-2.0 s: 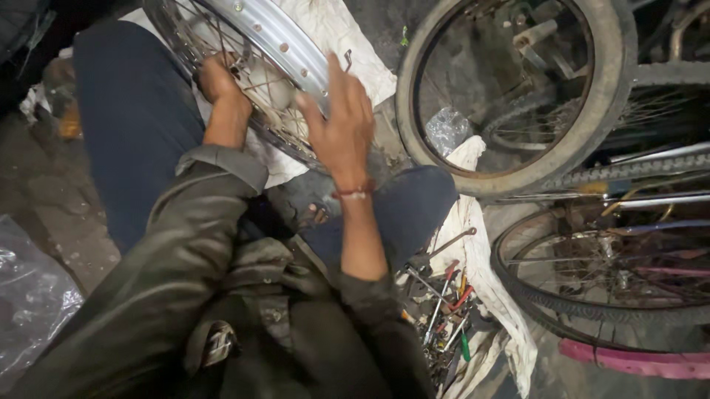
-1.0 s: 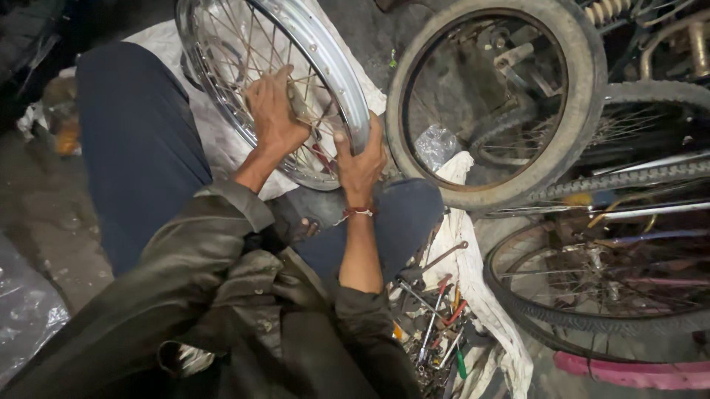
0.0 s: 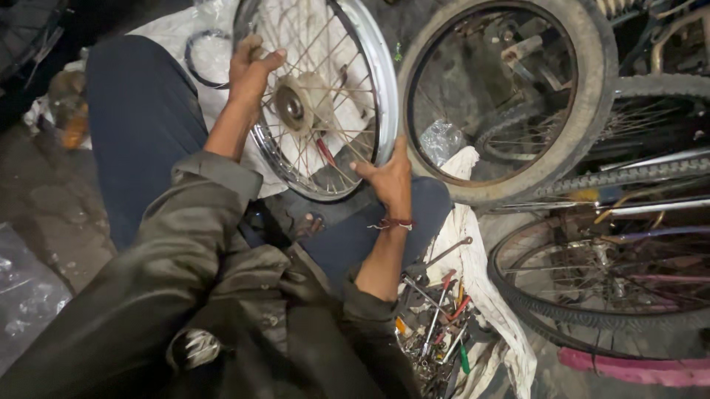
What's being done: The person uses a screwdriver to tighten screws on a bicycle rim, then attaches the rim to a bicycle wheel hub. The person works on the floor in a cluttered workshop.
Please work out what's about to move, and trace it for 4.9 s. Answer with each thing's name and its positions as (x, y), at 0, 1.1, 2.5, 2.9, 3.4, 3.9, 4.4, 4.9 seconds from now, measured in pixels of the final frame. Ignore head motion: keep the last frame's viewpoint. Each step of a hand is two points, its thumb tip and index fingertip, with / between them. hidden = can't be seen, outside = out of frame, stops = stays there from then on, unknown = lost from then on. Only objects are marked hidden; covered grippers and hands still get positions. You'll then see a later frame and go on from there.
chrome spoked wheel rim with hub: (315, 91) (313, 103) (508, 112) (533, 104) (516, 101) (504, 117) (445, 144) (487, 119)
left hand: (278, 53)/(257, 38) (312, 95)/(280, 57) (345, 104)/(329, 50) (354, 114)/(353, 76) (352, 125)/(356, 90) (336, 134)/(356, 92) (291, 129)/(304, 101) (266, 130)/(281, 109)
right hand: (353, 165)/(386, 143) (367, 156)/(391, 131) (499, 148)/(535, 134) (553, 138)/(601, 131) (507, 141)/(545, 126) (503, 152)/(529, 139) (445, 177)/(449, 177) (343, 176)/(343, 176)

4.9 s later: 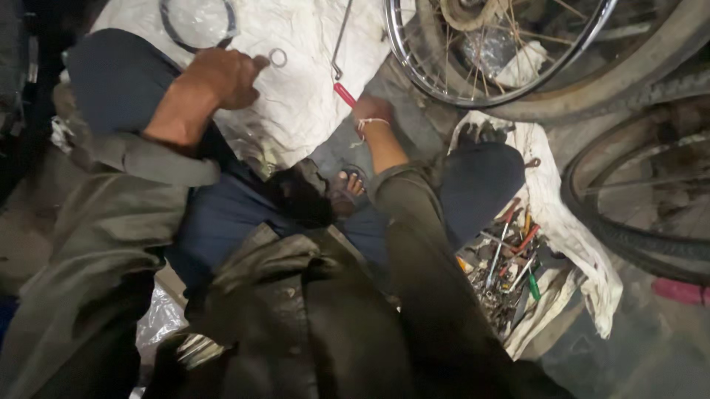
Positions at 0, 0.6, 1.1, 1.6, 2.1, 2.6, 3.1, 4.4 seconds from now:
red-handled screwdriver: (352, 102) (348, 110) (321, 105) (257, 94) stops
grey-green cloth rag: hidden hidden hidden (325, 191) (390, 65) (331, 59) (337, 118) (333, 99)
right hand: (360, 117)/(361, 116) (360, 121)/(360, 121) (316, 142)/(316, 137) (319, 178)/(314, 173) (445, 80)/(436, 54) (334, 91)/(324, 55) (357, 67)/(353, 52) (338, 77)/(326, 70)

